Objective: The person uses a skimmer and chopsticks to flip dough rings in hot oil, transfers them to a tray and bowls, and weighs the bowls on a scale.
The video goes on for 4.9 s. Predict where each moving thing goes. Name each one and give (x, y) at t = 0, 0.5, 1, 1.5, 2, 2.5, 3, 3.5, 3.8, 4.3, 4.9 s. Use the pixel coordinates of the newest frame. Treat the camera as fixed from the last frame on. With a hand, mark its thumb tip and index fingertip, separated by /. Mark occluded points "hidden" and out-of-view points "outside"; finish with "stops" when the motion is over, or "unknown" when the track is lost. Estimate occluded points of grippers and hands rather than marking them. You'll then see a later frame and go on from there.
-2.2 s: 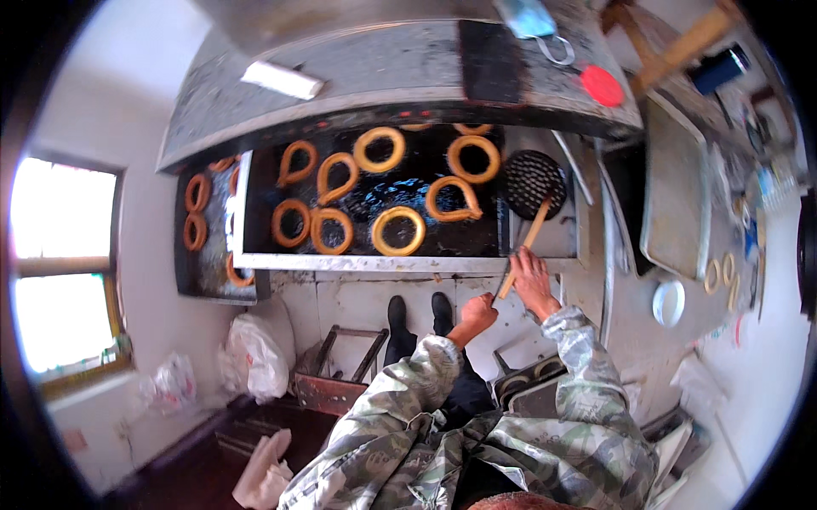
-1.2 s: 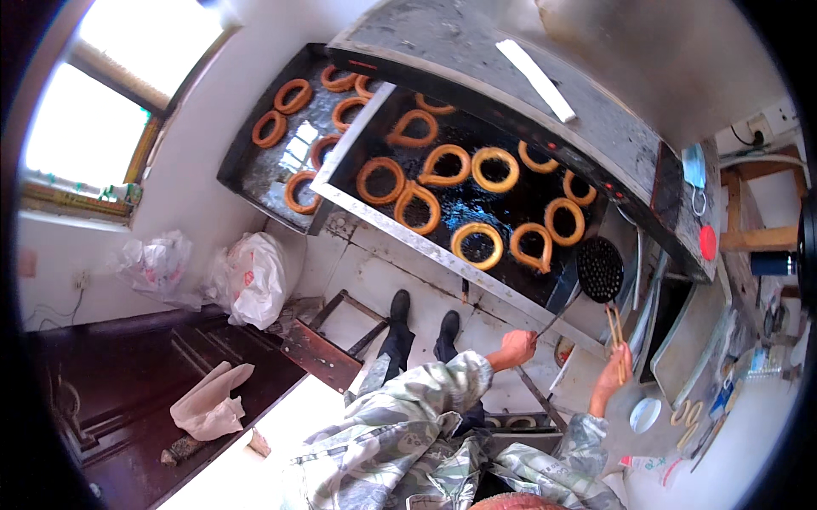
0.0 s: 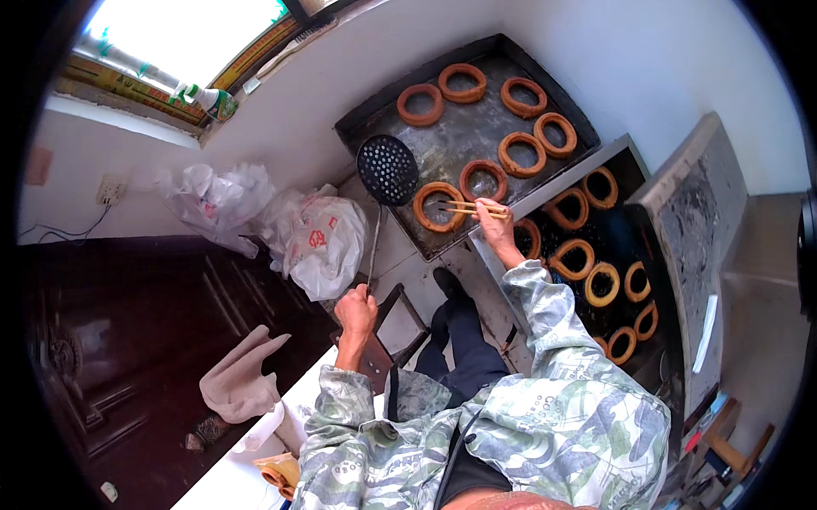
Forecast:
black perforated skimmer: (387, 171) (387, 165) (380, 162) (387, 166) (360, 219) (317, 404) (312, 491) (302, 499) (298, 495) (282, 488) (269, 484)
pair of long wooden chopsticks: (475, 208) (473, 200) (461, 183) (463, 175) (432, 184) (328, 373) (286, 475) (260, 483) (254, 476) stops
golden-brown fried dough ring: (439, 207) (438, 206) (418, 183) (410, 173) (383, 204) (324, 375) (312, 465) (305, 479) (302, 477) (288, 476) (286, 471)
left hand: (369, 296)/(364, 293) (361, 276)/(356, 273) (348, 267)/(346, 266) (370, 281)/(370, 278) (382, 353)/(384, 347) (403, 465)/(403, 458) (391, 506)/(391, 501) (350, 500)/(350, 497) (336, 495)/(335, 492) (315, 492)/(318, 491) (320, 501)/(320, 498)
right hand: (479, 203)/(475, 201) (488, 191)/(482, 194) (480, 176)/(472, 179) (487, 164)/(477, 169) (455, 159)/(448, 165) (318, 358)/(322, 354) (275, 472)/(277, 468) (248, 479)/(250, 475) (242, 473)/(244, 467) (239, 467)/(241, 461) (244, 469)/(246, 465)

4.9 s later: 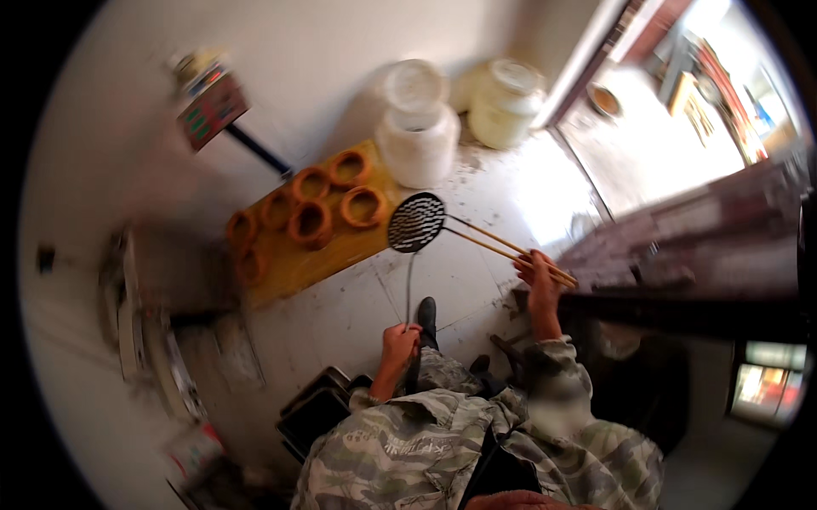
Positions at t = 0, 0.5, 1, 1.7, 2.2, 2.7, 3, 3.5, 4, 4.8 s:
black perforated skimmer: (416, 223) (516, 319) (628, 374) (681, 384) (675, 382) (667, 391) (666, 392) (636, 387) (505, 345) (316, 270)
pair of long wooden chopsticks: (509, 250) (572, 366) (633, 430) (675, 413) (663, 417) (645, 418) (657, 421) (651, 414) (571, 359) (384, 214)
brown fried dough ring: (672, 391) (672, 391) (672, 391) (673, 392) (651, 400) (649, 388) (653, 390) (631, 382) (507, 325) (322, 254)
left hand: (414, 332)/(420, 332) (442, 406)/(444, 406) (552, 403)/(550, 403) (651, 395)/(649, 392) (648, 390)/(647, 388) (640, 396)/(639, 393) (632, 404)/(630, 402) (570, 431)/(568, 428) (465, 446)/(464, 441) (373, 382)/(375, 378)
right hand: (538, 255)/(532, 251) (588, 372)/(579, 365) (633, 448)/(633, 439) (678, 414)/(677, 412) (666, 422)/(664, 419) (646, 430)/(645, 425) (659, 431)/(657, 427) (663, 421)/(658, 418) (590, 355)/(583, 351) (409, 197)/(404, 197)

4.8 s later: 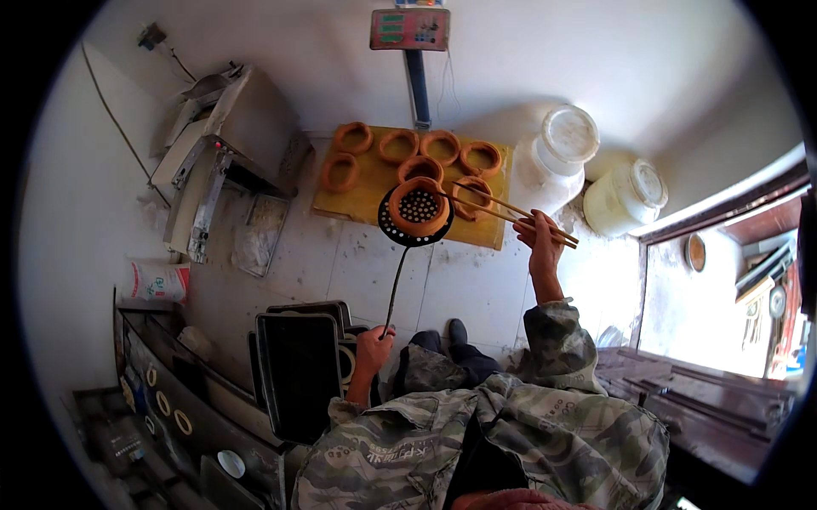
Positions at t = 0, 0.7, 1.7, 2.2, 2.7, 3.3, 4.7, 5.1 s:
black perforated skimmer: (415, 214) (379, 149) (381, 132) (373, 136) (342, 135) (327, 190) outside outside
pair of long wooden chopsticks: (511, 213) (435, 130) (433, 118) (436, 118) (428, 118) (417, 154) outside outside
brown fried dough ring: (419, 207) (387, 145) (394, 137) (400, 140) (395, 142) (395, 142) hidden hidden
left hand: (389, 337)/(392, 336) (362, 239)/(363, 241) (354, 207)/(355, 209) (347, 212)/(347, 213) (345, 215)/(343, 216) (380, 291)/(381, 289) outside outside
right hand: (541, 215)/(534, 211) (442, 121)/(442, 124) (441, 111)/(440, 113) (445, 111)/(444, 114) (437, 112)/(437, 115) (440, 137)/(437, 141) outside outside

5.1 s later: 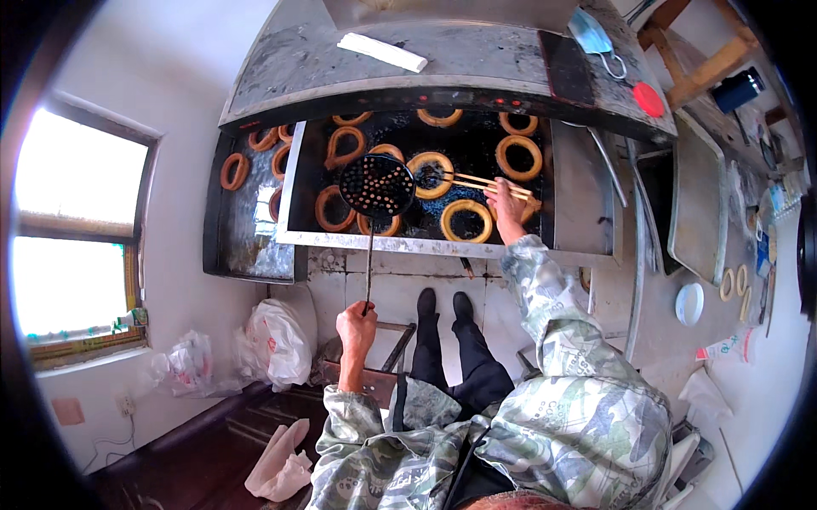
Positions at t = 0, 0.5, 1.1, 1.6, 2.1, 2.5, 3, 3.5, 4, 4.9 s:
black perforated skimmer: (378, 186) (379, 162) (396, 151) (394, 156) (388, 156) (425, 153) (385, 153) (323, 160) (319, 160) (324, 181)
pair of long wooden chopsticks: (485, 184) (483, 169) (487, 171) (480, 167) (472, 174) (522, 183) (494, 164) (423, 158) (420, 165) (419, 204)
pale yellow dough ring: (429, 175) (441, 167) (458, 160) (446, 161) (429, 164) (447, 158) (465, 169) stops
teardrop-shaped dough ring: (384, 161) (384, 161) (384, 161) (384, 161) (384, 161) (384, 161) (384, 161) (376, 160) (382, 161) (385, 142)
left hand: (371, 312)/(370, 307) (361, 272)/(361, 270) (371, 242)/(370, 239) (369, 244)/(368, 242) (360, 250)/(359, 251) (386, 250)/(384, 248) (363, 258)/(361, 257) (324, 269)/(321, 269) (318, 266)/(316, 266) (326, 292)/(322, 291)
right hand: (500, 179)/(496, 179) (488, 163)/(485, 163) (500, 167)/(497, 167) (490, 161)/(487, 161) (488, 171)/(482, 171) (539, 180)/(534, 180) (511, 159)/(504, 159) (429, 150)/(427, 150) (456, 170)/(447, 170) (423, 192)/(420, 198)

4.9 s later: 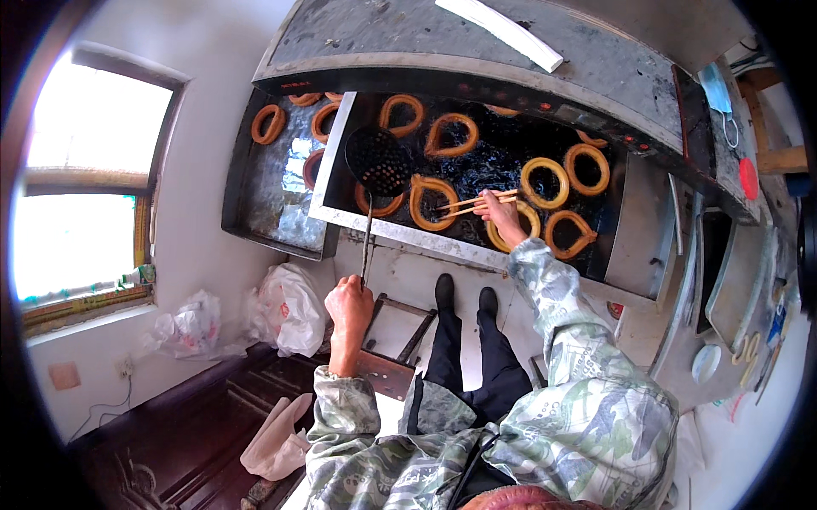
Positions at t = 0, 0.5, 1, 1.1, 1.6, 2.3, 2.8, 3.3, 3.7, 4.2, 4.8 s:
black perforated skimmer: (378, 161) (368, 166) (361, 148) (356, 143) (347, 136) (348, 131) (345, 131) (341, 140) (354, 136) (357, 139) (361, 142)
pair of long wooden chopsticks: (477, 203) (519, 206) (478, 185) (448, 185) (429, 182) (477, 183) (448, 128) (446, 147) (497, 163) hidden hidden
golden dough ring with pointed tip: (433, 203) (450, 204) stops
left hand: (362, 289)/(358, 287) (358, 294)/(353, 293) (348, 285)/(344, 285) (343, 281)/(339, 280) (334, 277)/(329, 275) (333, 275)/(330, 273) (327, 273)/(325, 271) (330, 284)/(327, 280) (344, 283)/(342, 276) (351, 281)/(347, 278) (355, 281)/(352, 276)
right hand: (486, 191)/(479, 196) (543, 198)/(530, 200) (494, 175)/(484, 177) (459, 174)/(452, 176) (431, 173)/(429, 173) (491, 173)/(483, 175) (453, 119)/(455, 119) (468, 148)/(460, 148) (517, 162)/(509, 161) (484, 83)/(483, 81) (483, 80)/(478, 78)

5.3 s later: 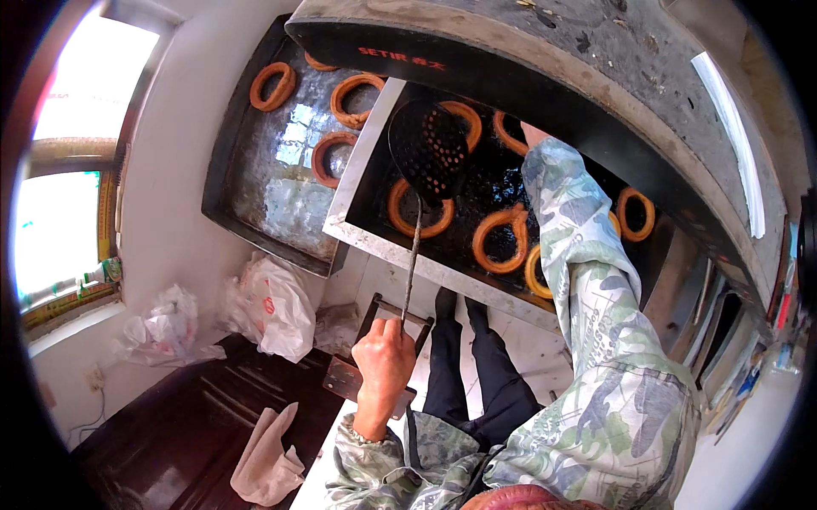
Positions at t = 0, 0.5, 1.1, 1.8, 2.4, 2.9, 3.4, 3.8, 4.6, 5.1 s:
black perforated skimmer: (428, 150) (440, 151) (465, 157) (494, 168) (517, 178) (540, 193) (557, 201) (557, 200) (557, 209) (551, 203)
pair of long wooden chopsticks: hidden hidden hidden hidden (631, 208) (661, 258) (631, 236) (629, 251) (637, 269) (636, 271)
pale yellow dough ring: (601, 237) (601, 237) (601, 237) (601, 237) (601, 237) (601, 237) (601, 237) (601, 237) (605, 238) (637, 248)
round golden dough ring: (636, 214) (636, 214) (636, 214) (636, 214) (636, 214) (644, 223) (618, 199) (603, 190) hidden hidden
left hand: (402, 334)/(399, 324) (407, 346)/(405, 341) (416, 352)/(415, 342) (428, 353)/(428, 343) (436, 341)/(433, 331) (444, 349)/(443, 339) (463, 347)/(462, 335) (466, 339)/(464, 330) (466, 337)/(464, 328) (464, 331)/(462, 322)
right hand: (542, 91)/(533, 86) (586, 110)/(578, 103) (658, 161)/(652, 152) (641, 168)/(634, 159) (641, 208)/(639, 203) (671, 260)/(667, 253) (642, 252)/(639, 244) (642, 266)/(638, 259) stops

